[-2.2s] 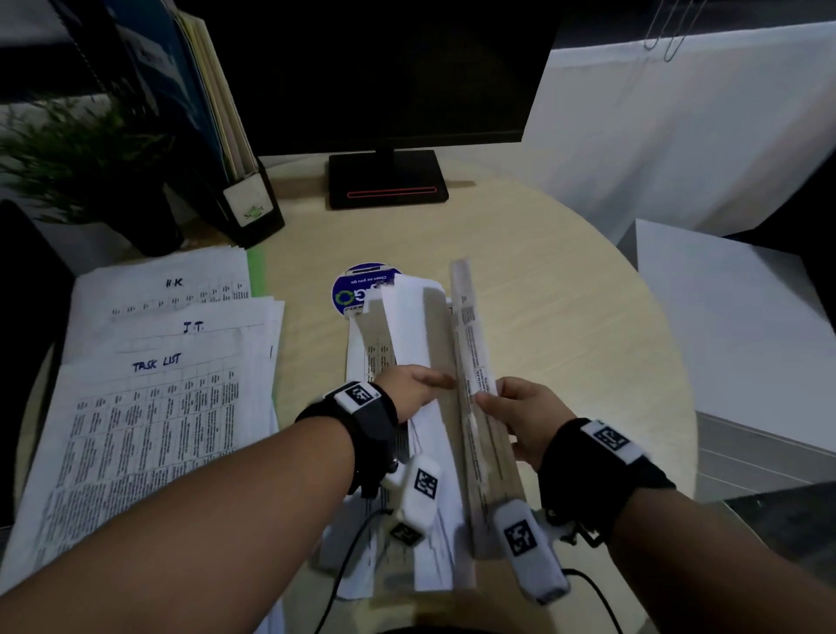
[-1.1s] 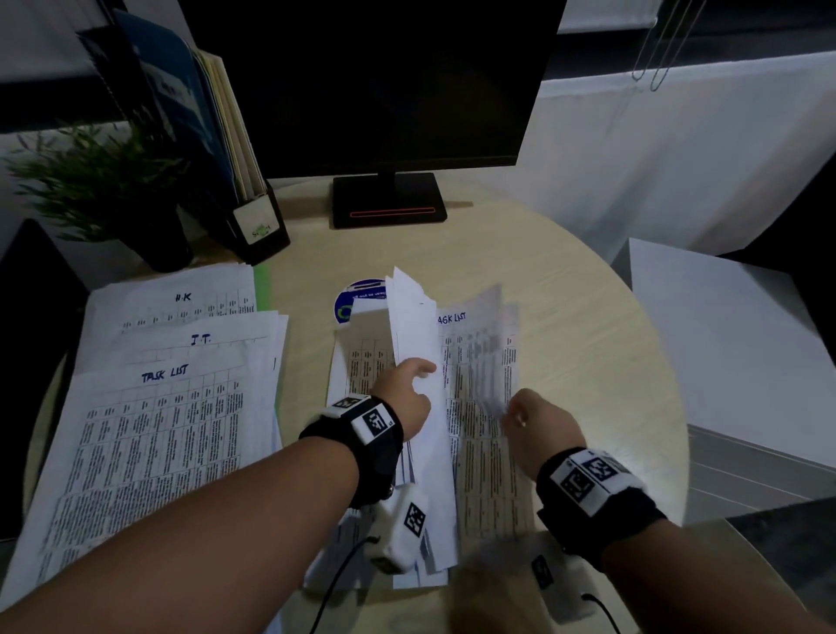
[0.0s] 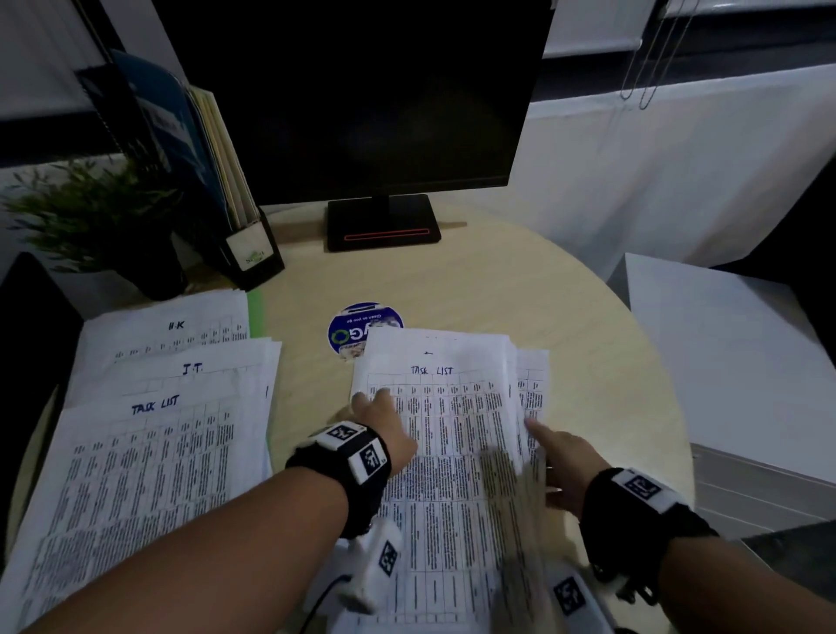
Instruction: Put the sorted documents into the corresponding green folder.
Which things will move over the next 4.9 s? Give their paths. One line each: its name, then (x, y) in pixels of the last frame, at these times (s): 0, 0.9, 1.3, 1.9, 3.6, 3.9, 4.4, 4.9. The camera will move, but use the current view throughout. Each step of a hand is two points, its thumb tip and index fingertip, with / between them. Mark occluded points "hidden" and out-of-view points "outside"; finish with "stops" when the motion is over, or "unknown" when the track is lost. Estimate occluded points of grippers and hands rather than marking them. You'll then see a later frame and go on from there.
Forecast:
stack of printed sheets headed TASK LIST: (447, 477) (357, 408) (162, 529) (150, 532) (146, 544) (156, 526) (153, 528) (171, 522)
left hand: (412, 435)/(384, 397) (271, 384)/(266, 365) (86, 504)/(76, 499) (88, 515)/(70, 503) (100, 509)/(80, 490) (100, 513)/(73, 485) (75, 493)/(80, 407) (200, 426)/(185, 449)
right hand: (516, 420)/(521, 448) (425, 382)/(410, 362) (215, 491)/(234, 482) (194, 485)/(227, 435) (180, 491)/(159, 450) (206, 467)/(229, 409) (228, 466)/(234, 440) (194, 470)/(207, 442)

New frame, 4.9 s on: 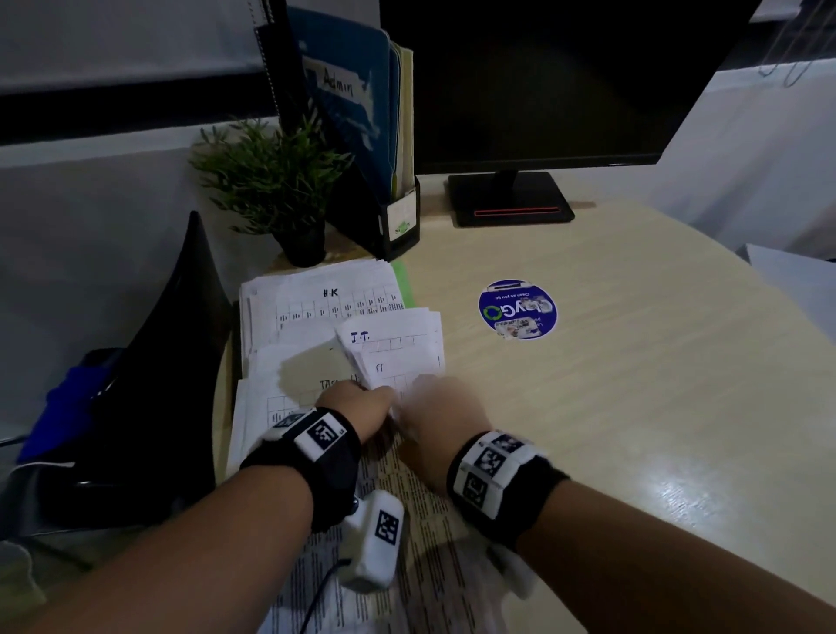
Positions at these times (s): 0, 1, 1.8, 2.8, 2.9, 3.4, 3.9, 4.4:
stack of printed sheets headed TASK LIST: (379, 484) (371, 477) outside outside outside outside outside outside
left hand: (394, 392)/(383, 414) (384, 357)/(396, 389) (744, 316)/(734, 304) (798, 293)/(737, 279) (801, 305)/(783, 275) outside outside outside
right hand: (397, 435)/(396, 409) (407, 437)/(396, 408) outside outside outside outside outside outside

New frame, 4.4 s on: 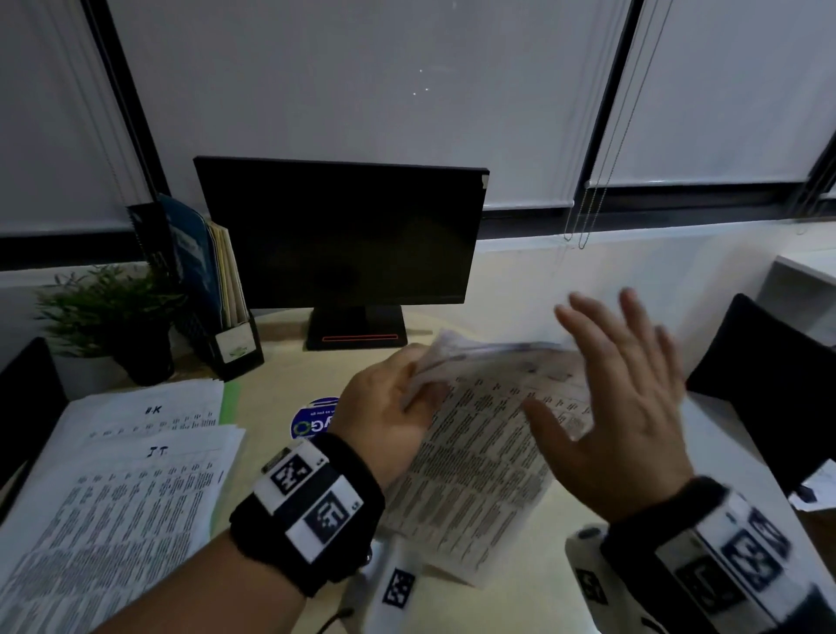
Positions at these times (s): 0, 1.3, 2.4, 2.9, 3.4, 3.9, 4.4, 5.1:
stack of printed sheets headed TASK LIST: (481, 451) (440, 438) (445, 449) (449, 458) (446, 470) (471, 388) (449, 409) (473, 402)
left hand: (446, 379)/(457, 358) (330, 423)/(326, 406) (345, 428)/(338, 413) (361, 463)/(355, 459) (411, 424)/(394, 441) (360, 326)/(383, 325) (378, 398)/(373, 389) (391, 411)/(399, 407)
right hand: (528, 398)/(555, 304) (555, 452)/(554, 426) (548, 431)/(551, 421) (532, 476)/(584, 447) (498, 414)/(485, 407) (544, 377)/(539, 367) (499, 431)/(507, 415) (528, 440)/(562, 419)

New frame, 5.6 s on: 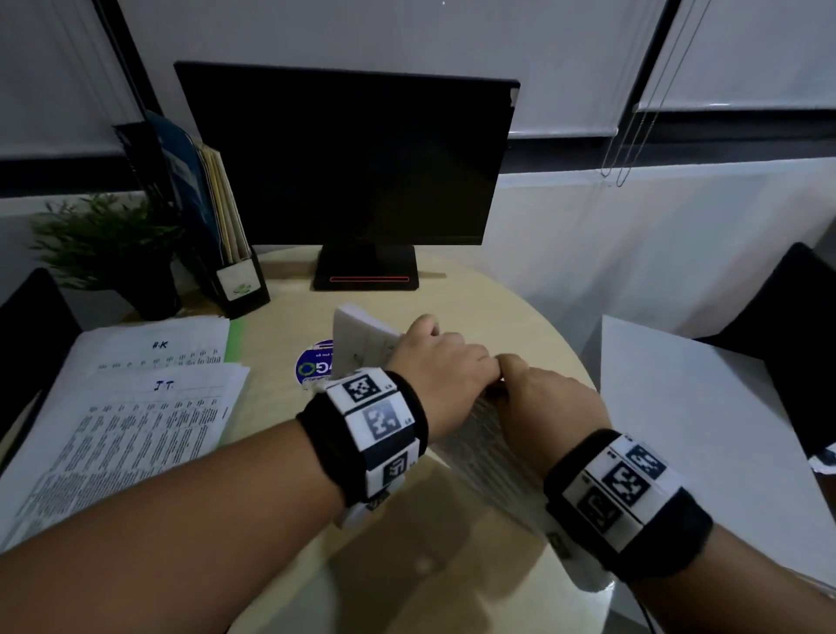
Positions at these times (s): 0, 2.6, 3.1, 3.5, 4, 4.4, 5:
stack of printed sheets headed TASK LIST: (468, 438) (490, 402) (498, 394) stops
stack of printed sheets headed I.T.: (120, 457) (120, 457) (124, 500) (124, 496) (97, 488) stops
left hand: (475, 362)/(492, 367) (430, 430)/(401, 435) (155, 446)/(121, 426) (136, 480)/(119, 416) (129, 484)/(117, 429) stops
right hand: (495, 375)/(493, 365) (575, 444)/(578, 441) (362, 458)/(363, 442) (181, 455)/(233, 417) (148, 469)/(129, 437) (169, 450)/(188, 426) (166, 453)/(183, 434)

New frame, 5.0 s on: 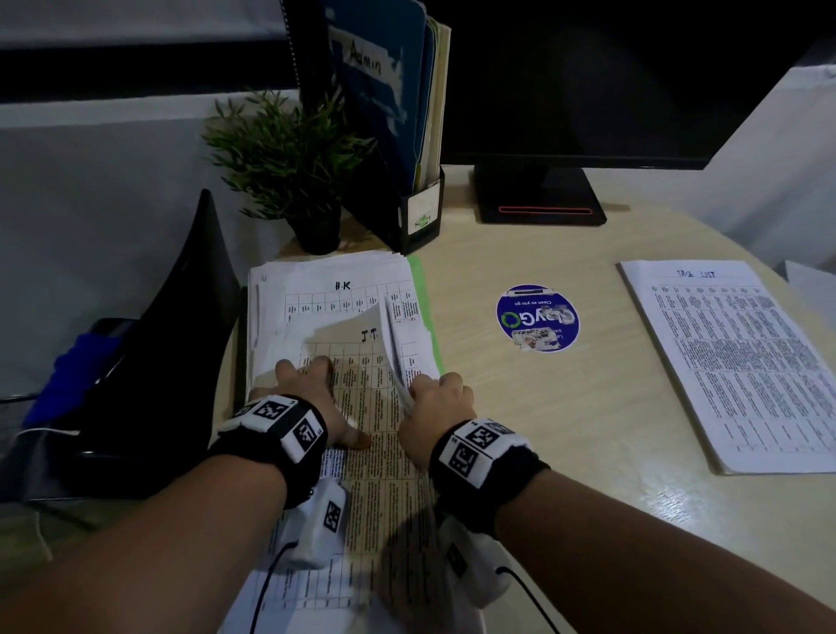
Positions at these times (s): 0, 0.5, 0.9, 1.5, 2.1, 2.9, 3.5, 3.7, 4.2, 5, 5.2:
stack of printed sheets headed I.T.: (366, 457) (363, 457) (369, 467) (369, 470) (370, 473) (372, 477) (371, 477) (369, 476) (455, 406) outside outside
left hand: (380, 448)/(333, 376) (395, 338)/(354, 369) (370, 376)/(331, 383) (372, 388)/(323, 380) (377, 384)/(316, 376) (377, 390)/(336, 381) (383, 376)/(315, 374) (395, 346)/(333, 373) (372, 321)/(281, 293) outside outside
right hand: (411, 417)/(415, 393) (424, 412)/(410, 389) (401, 461)/(394, 404) (421, 404)/(434, 382) (415, 414)/(418, 357) (435, 405)/(439, 363) (387, 447)/(397, 396) (389, 466)/(403, 423) (509, 409)/(503, 395) outside outside

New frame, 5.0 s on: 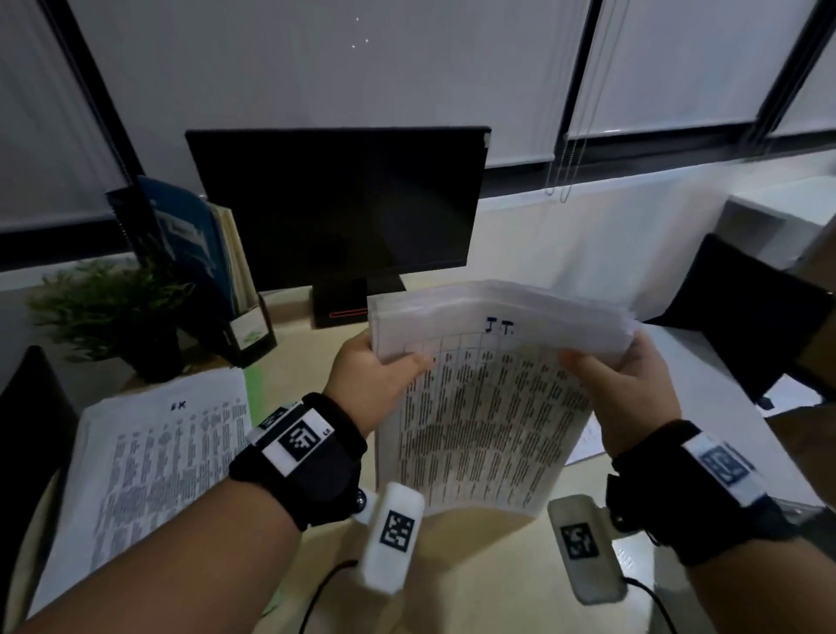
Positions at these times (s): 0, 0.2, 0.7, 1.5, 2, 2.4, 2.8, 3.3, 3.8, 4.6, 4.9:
stack of printed sheets headed I.T.: (483, 399) (490, 403) (489, 418) (516, 405) (505, 444) (541, 456) (582, 388) (495, 397) (496, 402) (487, 431) (505, 446)
left hand: (427, 355)/(430, 337) (437, 359)/(436, 338) (449, 377)/(448, 355) (401, 411)/(396, 389) (403, 451)/(396, 425) (461, 438)/(460, 418) (495, 352)/(462, 332) (399, 360)/(392, 346) (397, 358)/(401, 342) (403, 362)/(421, 363) (453, 356)/(456, 349)
right hand: (556, 353)/(574, 317) (600, 315)/(670, 257) (485, 330)/(469, 323) (637, 398)/(645, 393) (604, 450)/(613, 430) (629, 412)/(704, 359) (635, 337)/(653, 331) (582, 378)/(581, 362) (581, 363)/(587, 334) (523, 343)/(565, 245) (502, 338)/(513, 335)

